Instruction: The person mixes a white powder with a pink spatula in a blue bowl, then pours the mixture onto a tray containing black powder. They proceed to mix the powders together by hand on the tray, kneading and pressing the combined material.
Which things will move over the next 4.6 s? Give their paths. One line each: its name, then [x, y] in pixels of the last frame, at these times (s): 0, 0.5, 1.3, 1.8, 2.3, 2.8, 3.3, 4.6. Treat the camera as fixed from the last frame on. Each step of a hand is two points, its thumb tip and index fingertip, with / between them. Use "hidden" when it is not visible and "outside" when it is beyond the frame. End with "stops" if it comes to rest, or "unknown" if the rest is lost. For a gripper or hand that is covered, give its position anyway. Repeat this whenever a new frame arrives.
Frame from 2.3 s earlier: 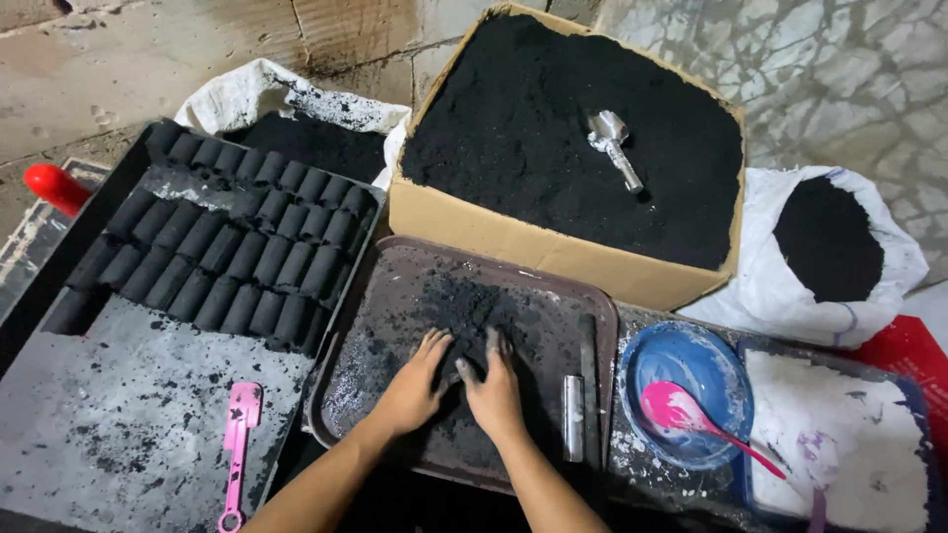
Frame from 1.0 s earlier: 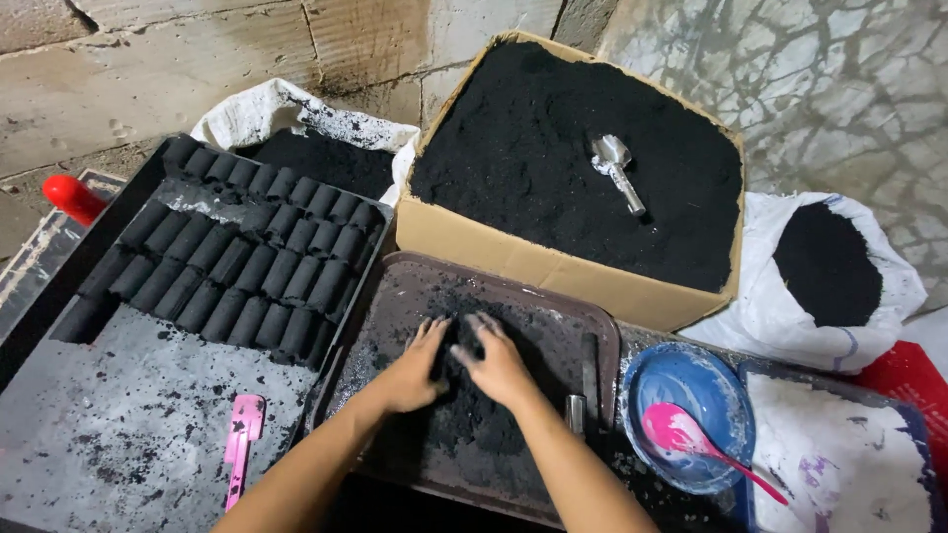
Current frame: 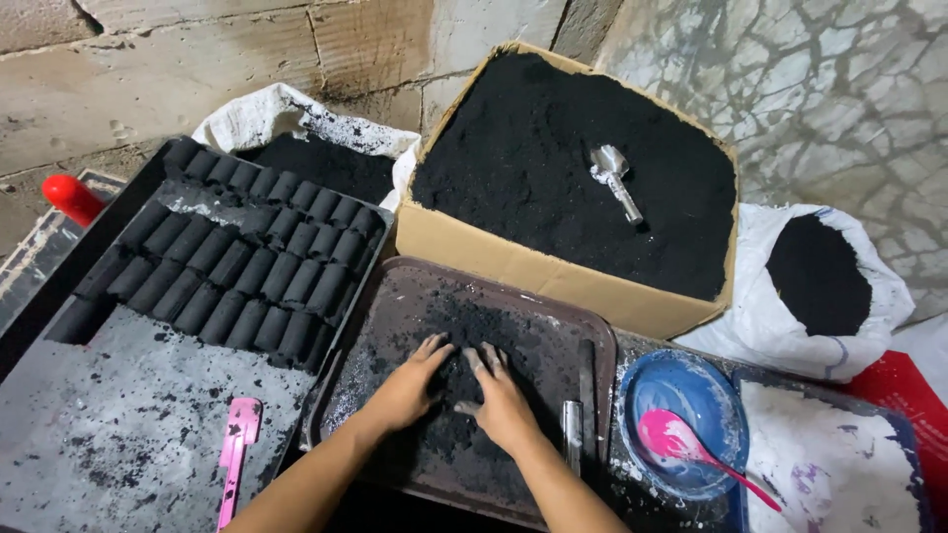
left hand: [437, 397]/[452, 345] [432, 377]/[446, 343] [458, 400]/[451, 331] [425, 382]/[460, 353] [430, 384]/[460, 350] [443, 390]/[461, 354] [460, 399]/[458, 327] [462, 402]/[470, 331]
right hand: [459, 407]/[467, 349] [495, 381]/[487, 351] [457, 368]/[474, 338] [489, 397]/[475, 357] [490, 395]/[475, 358] [485, 394]/[478, 367] [483, 376]/[487, 345] [488, 382]/[498, 358]

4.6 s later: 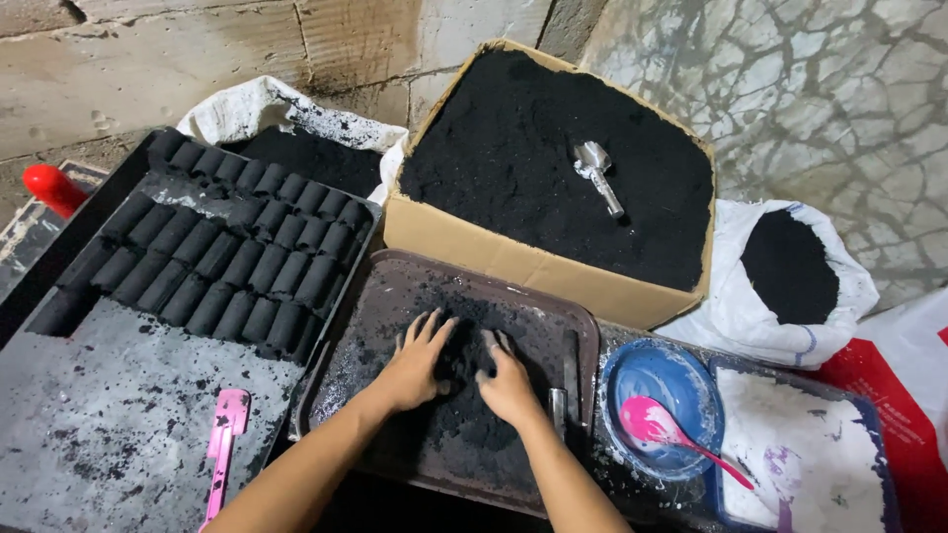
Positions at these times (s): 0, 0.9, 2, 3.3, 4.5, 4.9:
left hand: [448, 390]/[456, 321] [447, 383]/[458, 316] [418, 390]/[456, 345] [423, 386]/[444, 339] [412, 367]/[428, 326] [421, 361]/[430, 341]
right hand: [474, 369]/[483, 347] [465, 363]/[478, 340] [464, 407]/[469, 360] [465, 395]/[458, 346] [482, 362]/[487, 346] [473, 372]/[469, 355]

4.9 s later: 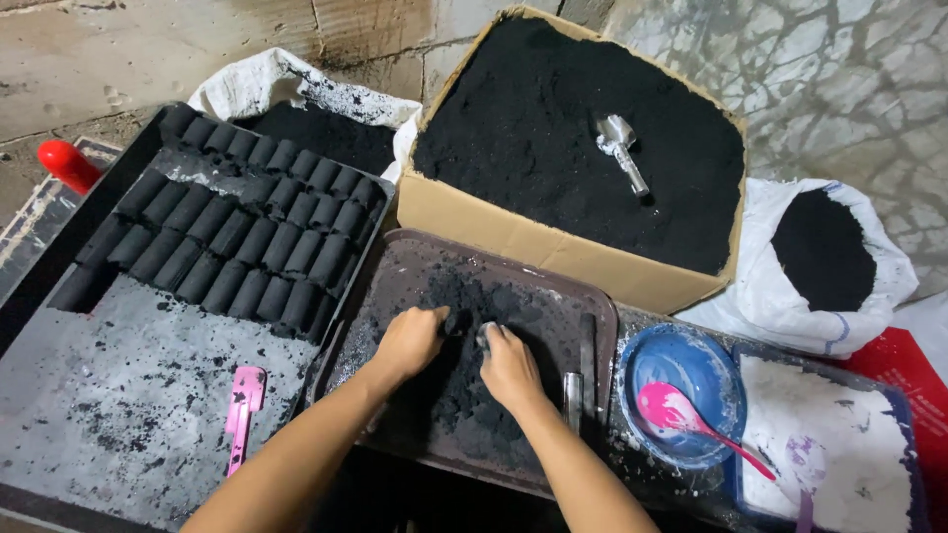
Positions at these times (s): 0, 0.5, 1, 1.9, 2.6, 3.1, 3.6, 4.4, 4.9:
left hand: [435, 340]/[444, 320] [414, 364]/[449, 340] [448, 426]/[440, 329] [439, 344]/[456, 320] [474, 331]/[461, 308] [452, 322]/[453, 298] [448, 331]/[444, 332] [464, 385]/[442, 312] [463, 365]/[465, 317]
right hand: [488, 352]/[484, 335] [494, 387]/[510, 357] [464, 361]/[494, 313] [502, 357]/[495, 320] [484, 317]/[484, 324] [489, 333]/[493, 322] [480, 340]/[489, 325] [478, 368]/[479, 334] [473, 352]/[481, 323]

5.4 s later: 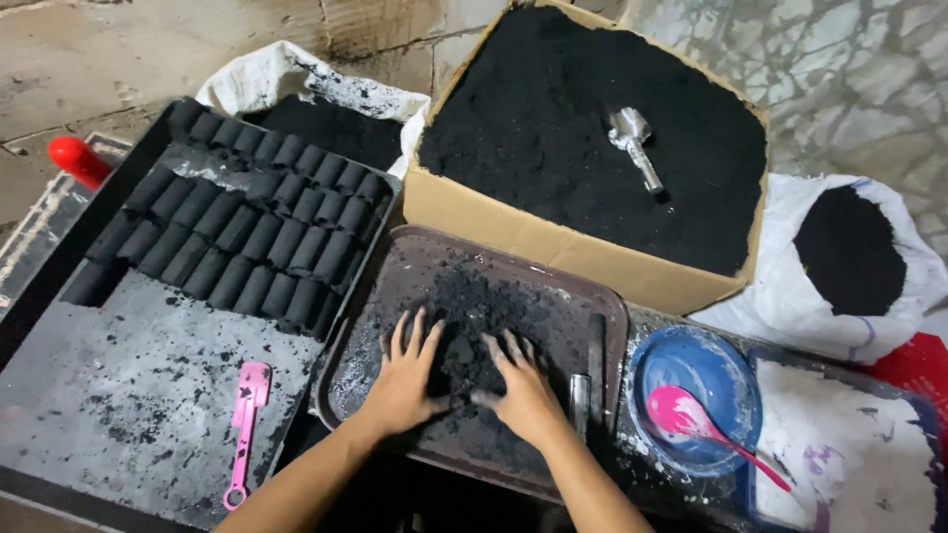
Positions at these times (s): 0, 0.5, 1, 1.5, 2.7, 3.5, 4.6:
left hand: [454, 408]/[439, 323] [469, 395]/[477, 313] [469, 417]/[439, 316] [473, 326]/[448, 262] [448, 338]/[460, 301] [452, 367]/[454, 305] [470, 396]/[457, 302]
right hand: [471, 395]/[485, 333] [493, 380]/[482, 334] [489, 391]/[535, 370] [470, 290]/[472, 269] [485, 331]/[475, 298] [457, 345]/[466, 309] [488, 336]/[509, 305]

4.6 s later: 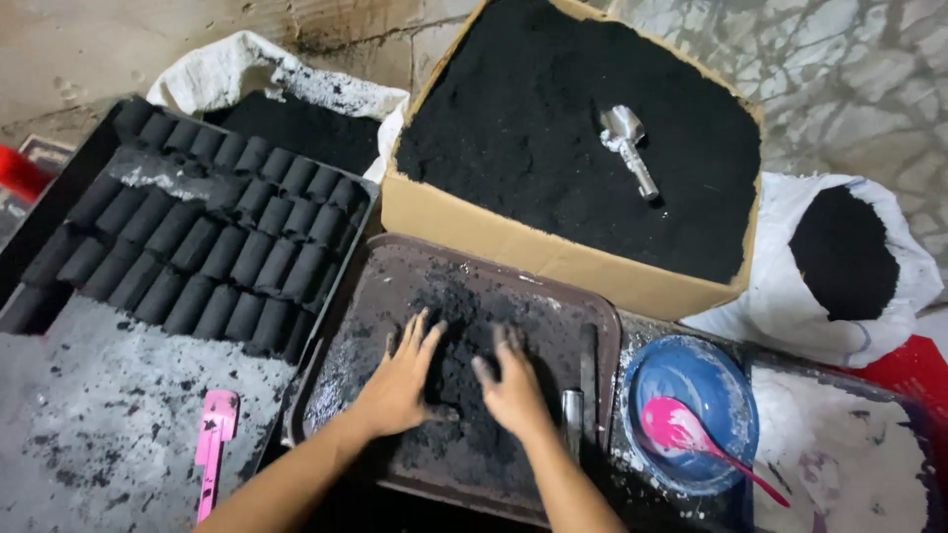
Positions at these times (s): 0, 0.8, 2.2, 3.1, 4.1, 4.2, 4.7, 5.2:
left hand: [458, 424]/[442, 322] [456, 355]/[459, 329] [423, 368]/[440, 320] [418, 357]/[444, 334] [466, 379]/[445, 326] [450, 387]/[414, 335] [451, 368]/[411, 321] [425, 352]/[398, 310]
right hand: [475, 358]/[498, 322] [488, 351]/[505, 326] [487, 352]/[504, 335] [497, 381]/[501, 346] [475, 365]/[488, 333] [500, 350]/[515, 321] [464, 310]/[458, 295] [427, 292]/[422, 284]

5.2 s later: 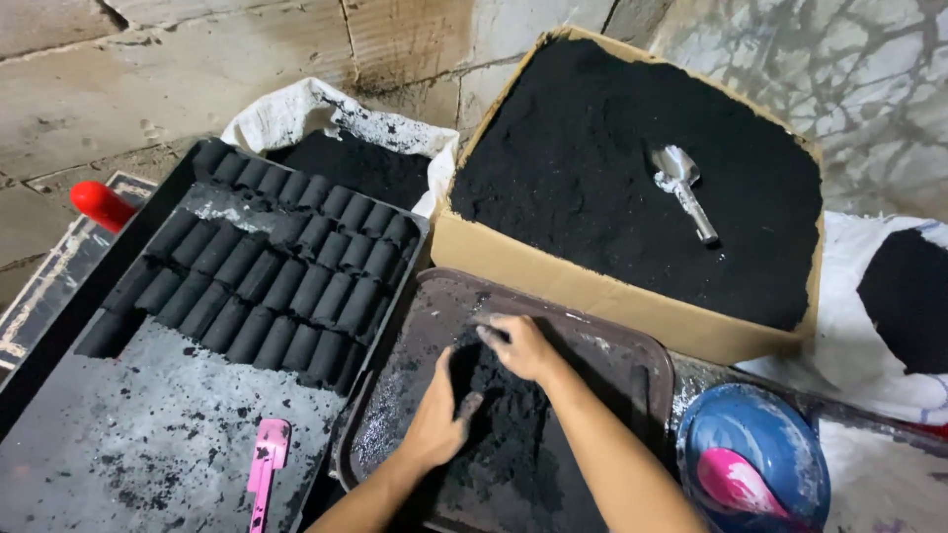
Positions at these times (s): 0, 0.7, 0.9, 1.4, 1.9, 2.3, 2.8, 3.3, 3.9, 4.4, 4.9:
damp black charcoal mixture: [495, 397] [501, 403] [507, 398] [502, 400] [505, 418] [517, 432] [512, 416] stops
left hand: [477, 393]/[449, 348] [469, 478]/[470, 373] [492, 468]/[497, 358] [475, 410]/[505, 361] [477, 378]/[497, 364] [529, 396]/[520, 371] [509, 399]/[510, 369] [485, 403]/[485, 384] [503, 381]/[508, 367] [496, 357]/[497, 380] [472, 396]/[484, 351]
right hand: [478, 330]/[472, 321] [515, 490]/[514, 410] [516, 446]/[528, 371] [528, 418]/[511, 366] [534, 406]/[541, 365] [535, 377]/[530, 382] [531, 374]/[525, 380] [523, 396]/[533, 388] [550, 371]/[549, 373] [516, 375]/[525, 382] [537, 407]/[542, 376]

